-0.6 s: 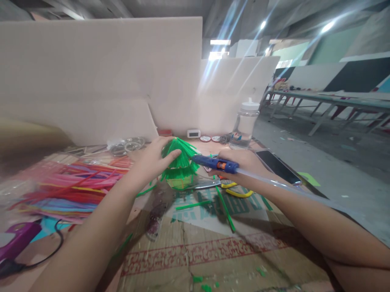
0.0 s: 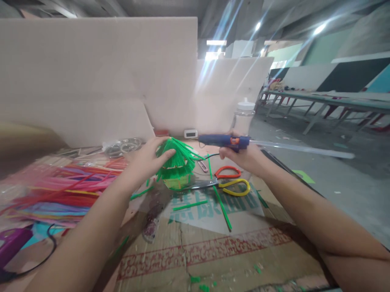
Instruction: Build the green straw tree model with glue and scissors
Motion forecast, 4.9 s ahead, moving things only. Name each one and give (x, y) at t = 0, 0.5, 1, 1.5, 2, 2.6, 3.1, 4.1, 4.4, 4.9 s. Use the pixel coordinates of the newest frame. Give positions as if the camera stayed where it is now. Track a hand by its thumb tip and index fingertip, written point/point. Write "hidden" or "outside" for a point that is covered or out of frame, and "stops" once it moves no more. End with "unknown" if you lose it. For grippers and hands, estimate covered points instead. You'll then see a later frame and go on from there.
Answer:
blue hot glue gun: (224, 141) (203, 137) (201, 143) stops
short green straw piece: (189, 206) (189, 206) (189, 206) (187, 207) (192, 166) stops
left hand: (176, 150)/(173, 141) (175, 150)/(173, 141) (175, 150)/(173, 141) (175, 149)/(174, 140) (175, 149)/(173, 140) (176, 150)/(174, 140) (178, 152)/(175, 141) (178, 153)/(174, 142) (183, 154)/(175, 142) (182, 154)/(175, 142)
right hand: (217, 151)/(222, 148) (204, 142)/(204, 142) (213, 144)/(218, 147) (196, 204)/(196, 203) (197, 176)/(202, 177) (192, 175)/(199, 175) (191, 176)/(195, 177) (191, 170)/(197, 173) stops

